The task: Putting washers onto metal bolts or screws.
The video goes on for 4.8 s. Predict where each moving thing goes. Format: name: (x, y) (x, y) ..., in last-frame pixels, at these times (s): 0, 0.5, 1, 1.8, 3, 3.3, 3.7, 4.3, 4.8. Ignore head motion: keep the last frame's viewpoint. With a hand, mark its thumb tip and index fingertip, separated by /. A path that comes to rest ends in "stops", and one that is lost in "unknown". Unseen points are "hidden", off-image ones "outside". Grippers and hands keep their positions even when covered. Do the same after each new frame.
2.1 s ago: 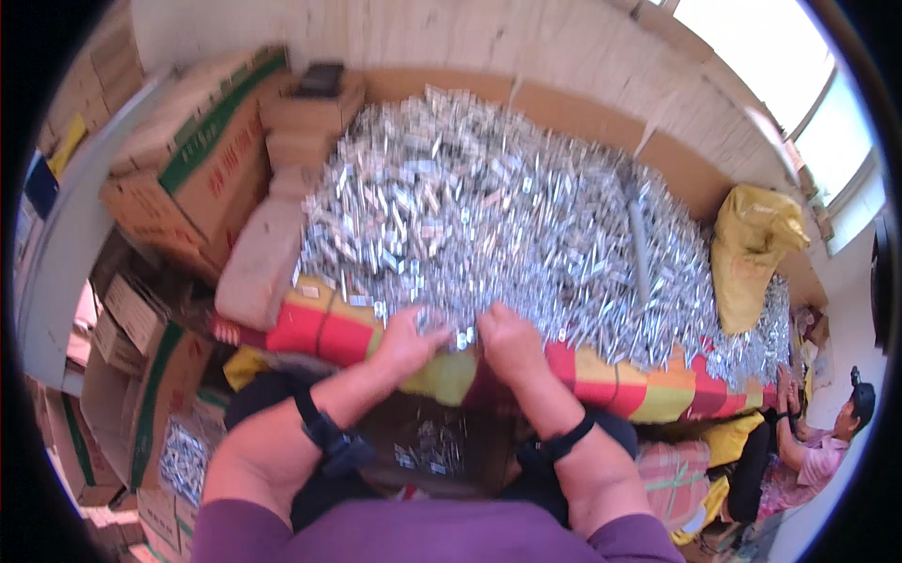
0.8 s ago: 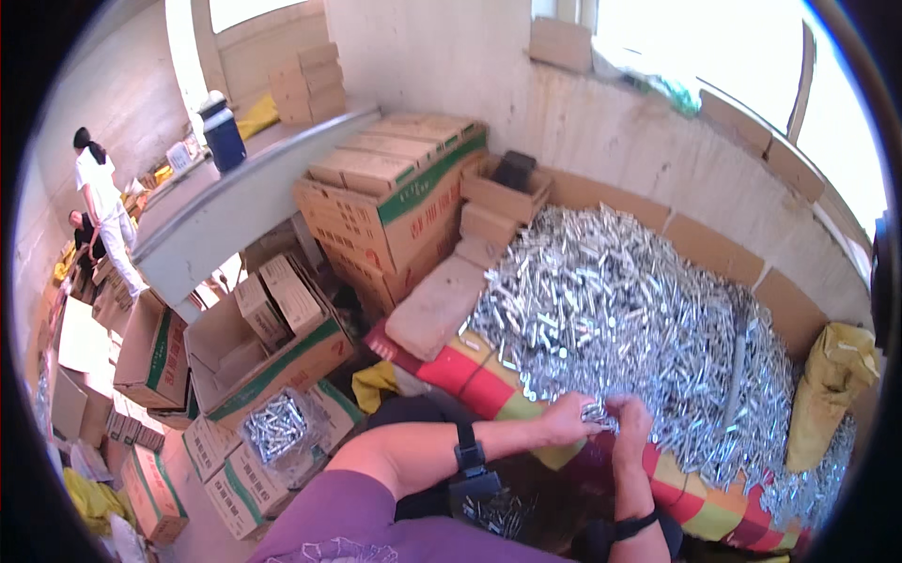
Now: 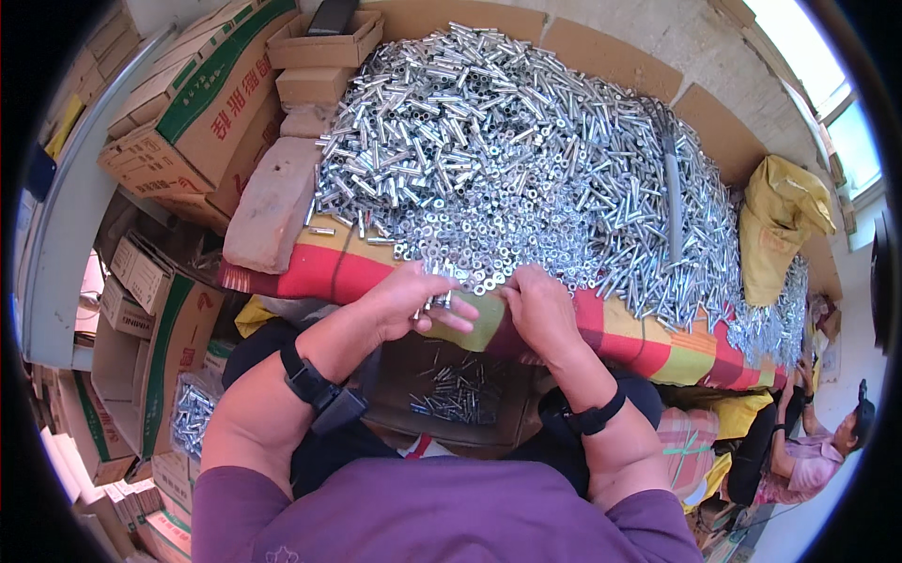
bunch of silver expansion bolts: (438, 286) (441, 274) (442, 282) (458, 271) (476, 265) (488, 262) (517, 282) (464, 280) (466, 265)
left hand: (456, 284)/(465, 282) (460, 288)/(455, 287) (463, 302)/(463, 295) (480, 288)/(479, 285) (498, 282)/(498, 278) (510, 276)/(505, 282) (533, 301)/(528, 300) (484, 293)/(485, 299) (480, 278)/(472, 280)
right hand: (509, 293)/(517, 289) (500, 290)/(510, 284) (485, 288)/(485, 291) (510, 274)/(512, 270) (520, 274)/(515, 270) (531, 270)/(527, 268) (568, 238)/(545, 238) (525, 277)/(533, 274) (534, 277)/(544, 272)

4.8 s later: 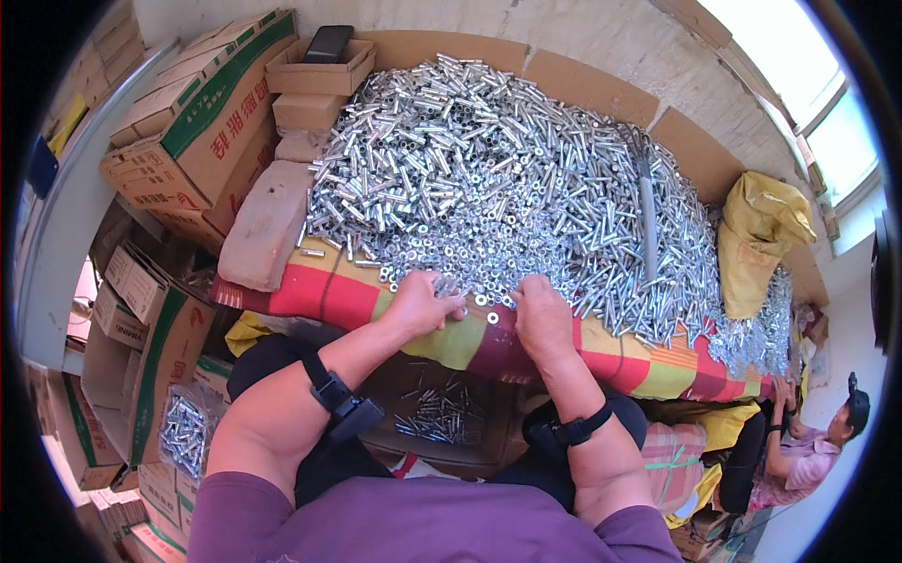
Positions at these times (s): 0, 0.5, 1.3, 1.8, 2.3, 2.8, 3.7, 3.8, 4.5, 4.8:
bunch of silver expansion bolts: (448, 289) (456, 295) (456, 303) (455, 290) (468, 285) (475, 290) (443, 289) (445, 290) (424, 295) (457, 294)
left hand: (462, 301)/(454, 303) (469, 310)/(466, 307) (470, 320)/(472, 315) (476, 303)/(474, 300) (488, 301)/(483, 305) (493, 302)/(490, 303) (462, 304)/(455, 305) (462, 306)/(458, 308) (442, 304)/(442, 304) (477, 309)/(472, 313)
right hand: (513, 300)/(522, 294) (500, 315)/(508, 314) (490, 294)/(499, 290) (497, 290)/(499, 290) (502, 293)/(503, 296) (562, 273)/(519, 254) (494, 314)/(496, 308) (496, 311)/(498, 306) (491, 300)/(502, 302) (507, 297)/(512, 297)

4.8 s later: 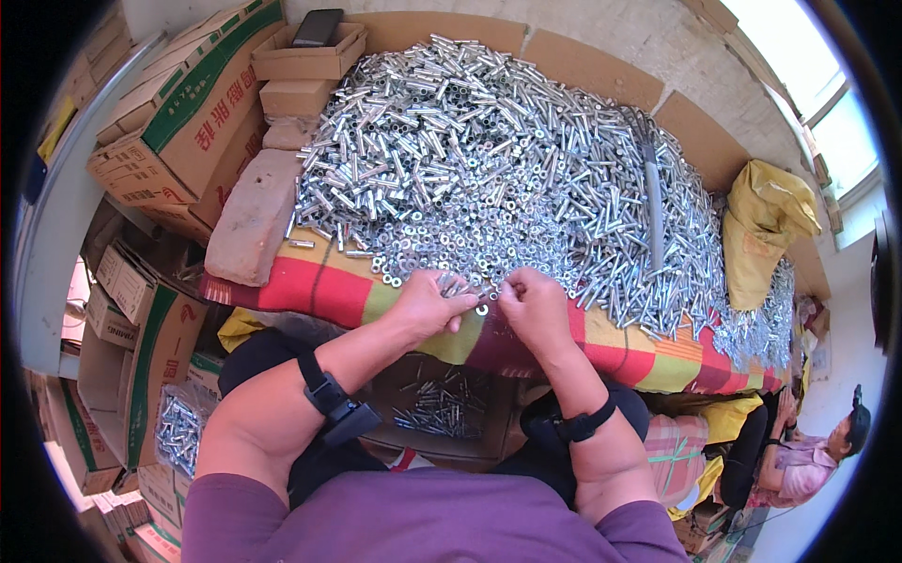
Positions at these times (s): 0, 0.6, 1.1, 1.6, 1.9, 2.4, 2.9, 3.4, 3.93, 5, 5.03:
bunch of silver expansion bolts: (454, 286) (464, 287) (463, 271) (483, 300) (434, 265) (439, 291) (459, 298) (418, 277) (465, 285) (468, 273) (456, 266)
left hand: (476, 302)/(470, 306) (488, 300)/(482, 302) (485, 283)/(483, 293) (502, 320)/(495, 320) (461, 283)/(457, 283) (447, 299)/(452, 303) (474, 310)/(472, 307) (433, 284)/(436, 279) (490, 296)/(487, 294) (502, 300)/(498, 301) (493, 289)/(491, 291)
right hand: (507, 288)/(512, 289) (509, 294)/(504, 287) (510, 280)/(506, 267) (542, 249)/(512, 247) (566, 282)/(519, 258) (489, 308)/(495, 302) (499, 301)/(504, 303) (491, 273)/(503, 276) (519, 279)/(523, 278) (573, 267)/(525, 243) (577, 270)/(529, 243)

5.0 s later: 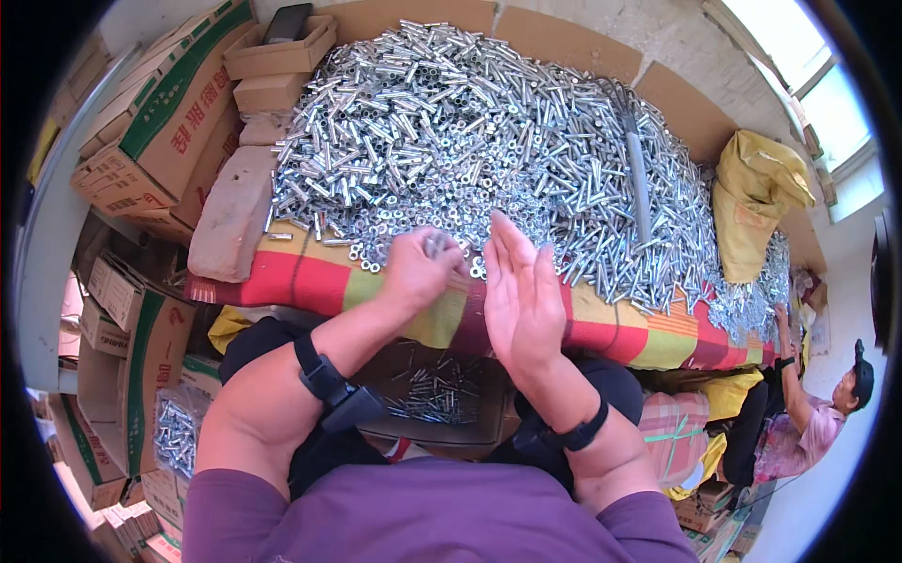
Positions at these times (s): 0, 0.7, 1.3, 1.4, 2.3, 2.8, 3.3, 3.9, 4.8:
bunch of silver expansion bolts: (435, 246) (437, 262) (434, 271) (435, 272) (451, 293) (423, 274) (429, 263) (447, 254) (458, 284)
left hand: (475, 268)/(473, 269) (452, 274)/(451, 274) (448, 282)/(445, 280) (451, 283)/(448, 280) (448, 301)/(454, 291) (432, 282)/(427, 286) (453, 275)/(452, 272) (467, 263)/(460, 269) (471, 291)/(468, 295)
right hand: (558, 242)/(508, 218) (496, 267)/(498, 262) (485, 294)/(486, 290) (485, 291)/(488, 288) (492, 266)/(501, 266) (484, 264)/(494, 261) (480, 262)/(482, 261) (486, 261)/(483, 261) (545, 207)/(487, 192)

